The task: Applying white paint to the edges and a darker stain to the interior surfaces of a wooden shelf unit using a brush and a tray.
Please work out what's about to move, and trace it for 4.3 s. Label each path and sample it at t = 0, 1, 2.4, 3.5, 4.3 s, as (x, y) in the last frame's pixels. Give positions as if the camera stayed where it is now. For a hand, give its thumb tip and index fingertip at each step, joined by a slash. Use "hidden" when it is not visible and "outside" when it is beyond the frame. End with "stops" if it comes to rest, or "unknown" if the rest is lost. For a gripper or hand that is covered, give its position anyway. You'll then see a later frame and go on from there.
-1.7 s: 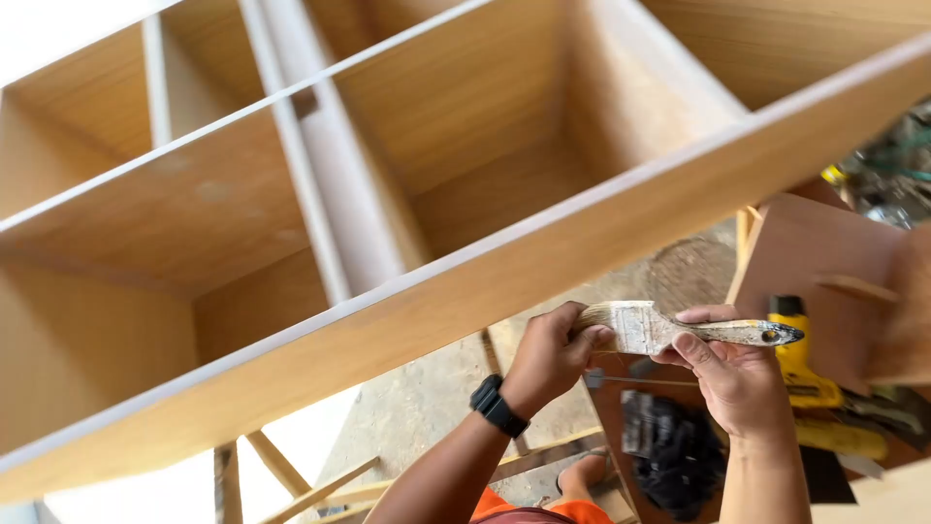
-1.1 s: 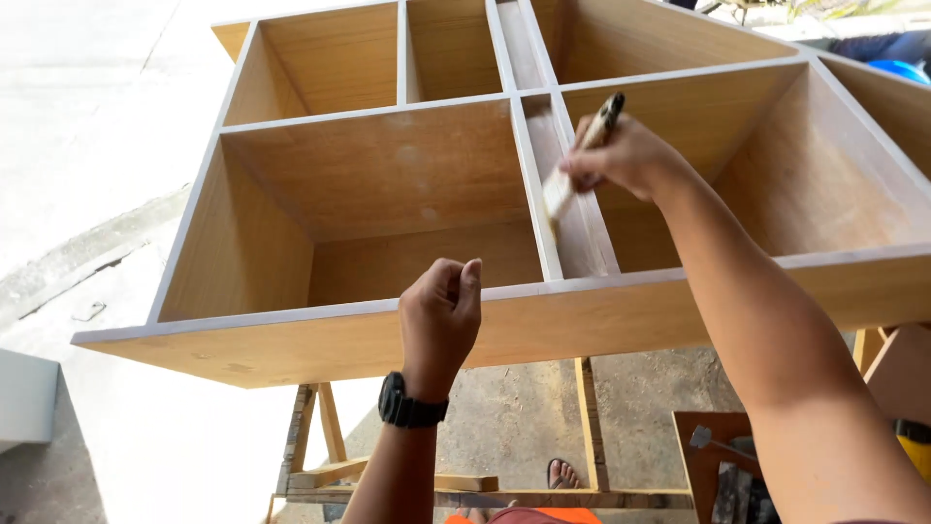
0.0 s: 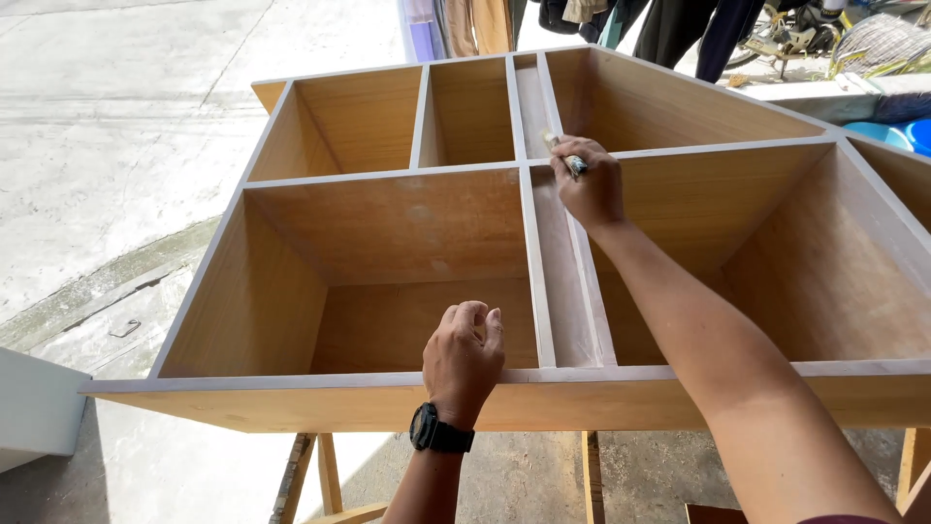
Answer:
wooden-handled paintbrush: (564, 154) (549, 144) (532, 158) (532, 162) (544, 252)
left hand: (494, 315)/(486, 315) (491, 315)/(485, 318) (491, 318)/(487, 327) (490, 317)/(486, 323) (495, 326)/(484, 335)
right hand: (553, 157)/(553, 156) (532, 141)/(539, 136) (532, 160)/(524, 152) (515, 169)/(527, 165) (535, 265)/(560, 255)

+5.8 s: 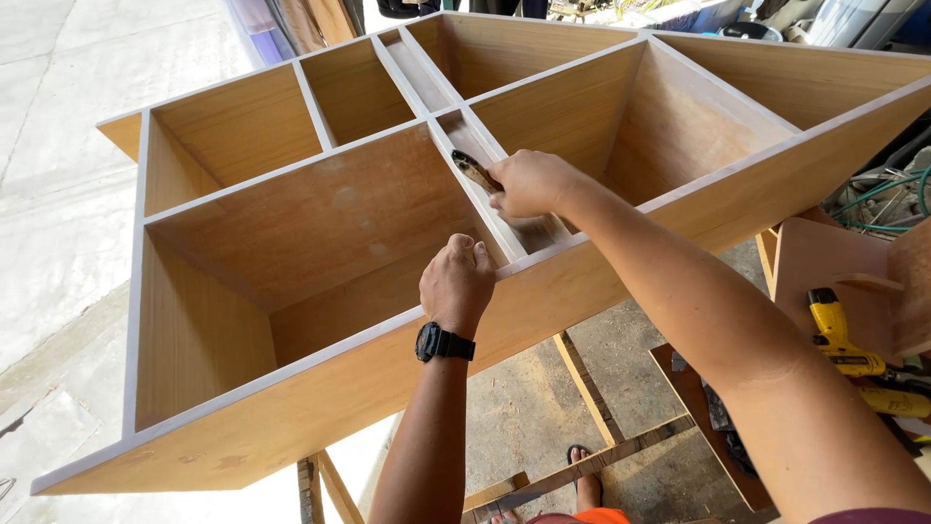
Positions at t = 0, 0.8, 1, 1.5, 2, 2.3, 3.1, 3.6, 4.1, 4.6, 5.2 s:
wooden-handled paintbrush: (495, 189) (518, 197) (526, 170) (564, 184) (754, 155) (620, 242) (904, 144) outside outside (926, 59) (801, 73)
left hand: (477, 247)/(471, 247) (480, 248)/(473, 249) (479, 248)/(472, 249) (481, 248)/(475, 253) (490, 251)/(481, 252) (492, 252)/(480, 255) (496, 242)/(496, 237) (720, 195)/(711, 167) (711, 198)/(715, 164) (713, 194)/(728, 164) (648, 193)/(641, 188)
right hand: (493, 203)/(504, 190) (500, 192)/(521, 203) (520, 160)/(529, 172) (553, 185)/(568, 195) (730, 166)/(752, 164) (611, 243)/(610, 248) (902, 132)/(906, 138) outside outside outside/(926, 42) (795, 69)/(777, 84)

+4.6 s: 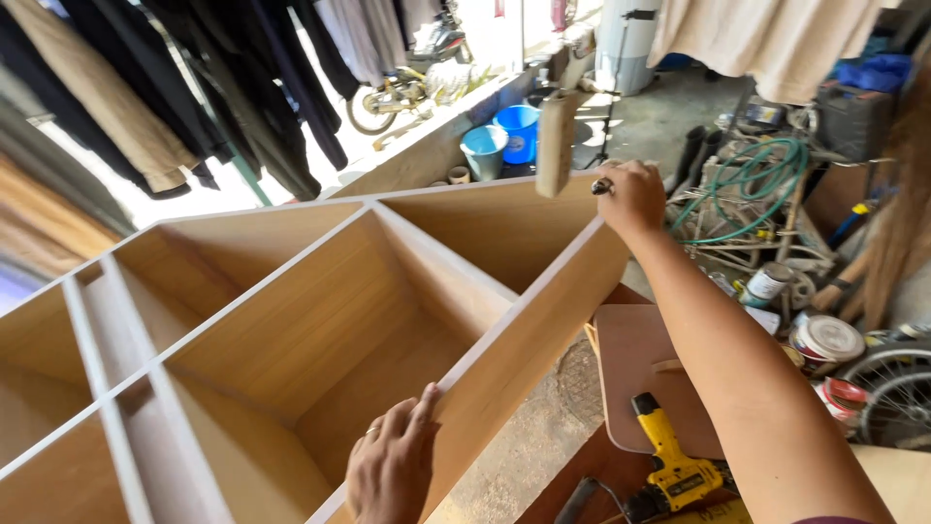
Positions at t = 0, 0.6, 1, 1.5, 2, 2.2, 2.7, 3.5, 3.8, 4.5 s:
wooden-handled paintbrush: (604, 185) (486, 244) (370, 156) (174, 306) (358, 156) (361, 178) (680, 135) (372, 417) outside hidden
left hand: (430, 421)/(429, 388) (324, 486)/(321, 474) (330, 474)/(323, 460) (336, 466)/(324, 457) (351, 462)/(340, 453) (352, 468)/(335, 460) (341, 462)/(332, 459) outside outside outside
right hand: (613, 187)/(598, 169) (477, 244)/(474, 255) (366, 156)/(363, 160) (158, 312)/(168, 306) (348, 149)/(361, 157) (346, 172)/(358, 171) (681, 136)/(682, 139) (363, 417)/(363, 418) outside unknown

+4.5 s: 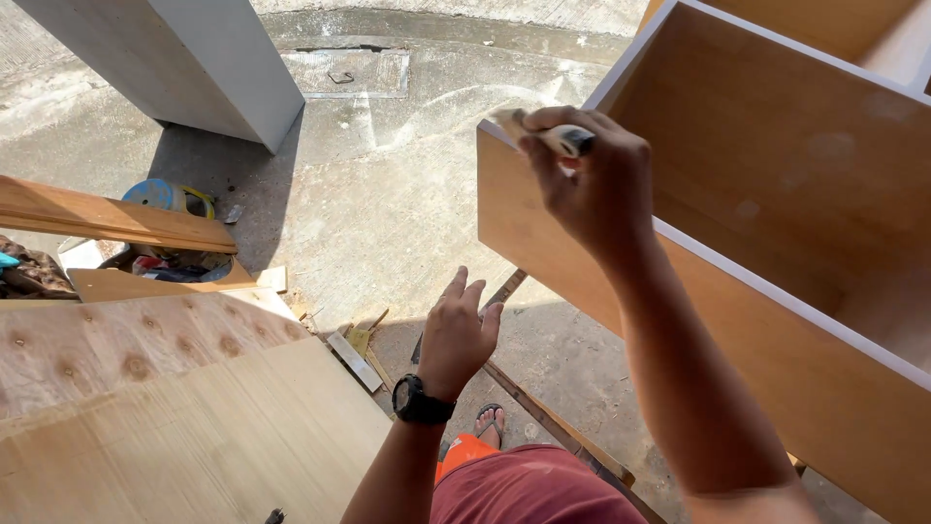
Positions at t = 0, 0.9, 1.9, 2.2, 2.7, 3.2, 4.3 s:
wooden-handled paintbrush: (541, 135) (555, 131) outside (731, 237) (711, 17) outside outside
left hand: (502, 306)/(484, 283) (546, 297)/(538, 269) (684, 302)/(714, 253) (547, 257)/(529, 209) (516, 232)/(498, 198) (590, 123)/(582, 103) (611, 130)/(586, 100)
right hand: (525, 136)/(524, 129) (538, 123)/(548, 121) outside (715, 234)/(717, 225) (691, 16)/(694, 9) outside outside

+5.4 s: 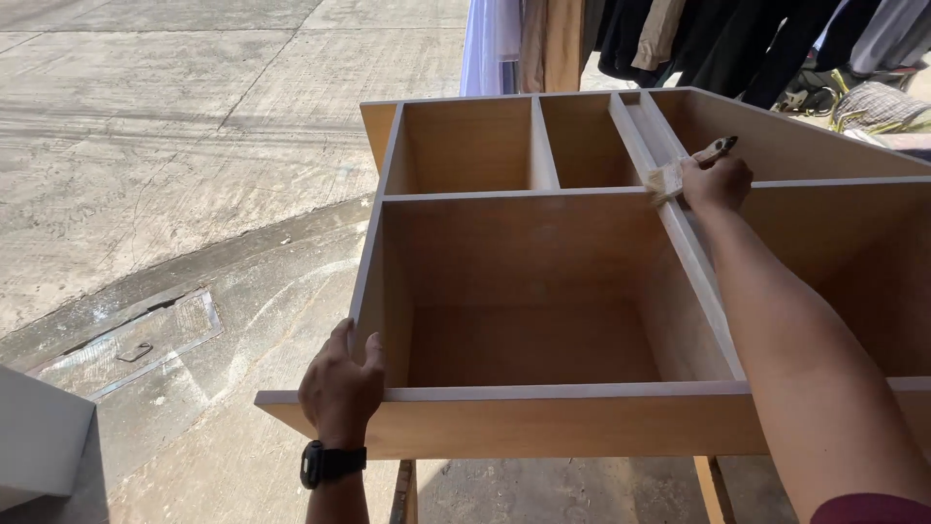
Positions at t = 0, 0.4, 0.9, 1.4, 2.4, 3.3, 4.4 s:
wooden-handled paintbrush: (688, 169) (798, 227) outside outside (792, 322) (752, 330) (770, 368)
left hand: (374, 337)/(350, 323) (469, 340)/(454, 322) (588, 374)/(550, 414) (598, 391)/(555, 416) (575, 349)/(564, 382) (577, 355)/(569, 374) (604, 409)/(582, 389)
right hand: (687, 161)/(697, 166) (791, 231)/(795, 214) outside outside (785, 331)/(803, 321) (741, 336)/(756, 324) (766, 364)/(770, 359)

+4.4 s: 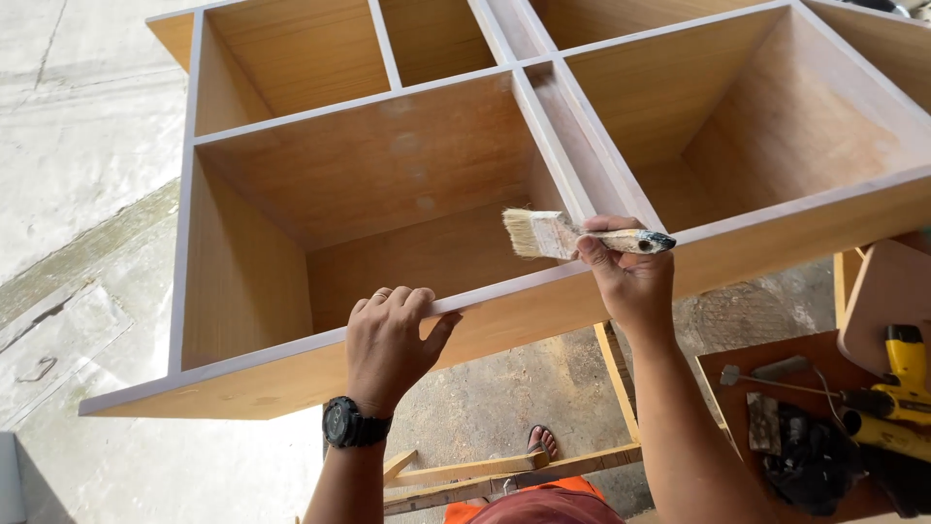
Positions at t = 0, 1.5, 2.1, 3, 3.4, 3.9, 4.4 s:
wooden-handled paintbrush: (585, 239) (227, 327) (217, 310) (273, 246) (218, 155) outside outside
left hand: (452, 315)/(428, 301) (204, 389)/(216, 360) (148, 404)/(155, 377) (110, 289)/(111, 296) (119, 193)/(111, 203) (170, 82)/(184, 76) (167, 89)/(178, 95)
right hand: (580, 236)/(586, 230) (223, 327)/(208, 324) (215, 312)/(209, 300) (265, 273)/(276, 244) (214, 145)/(228, 151) outside outside

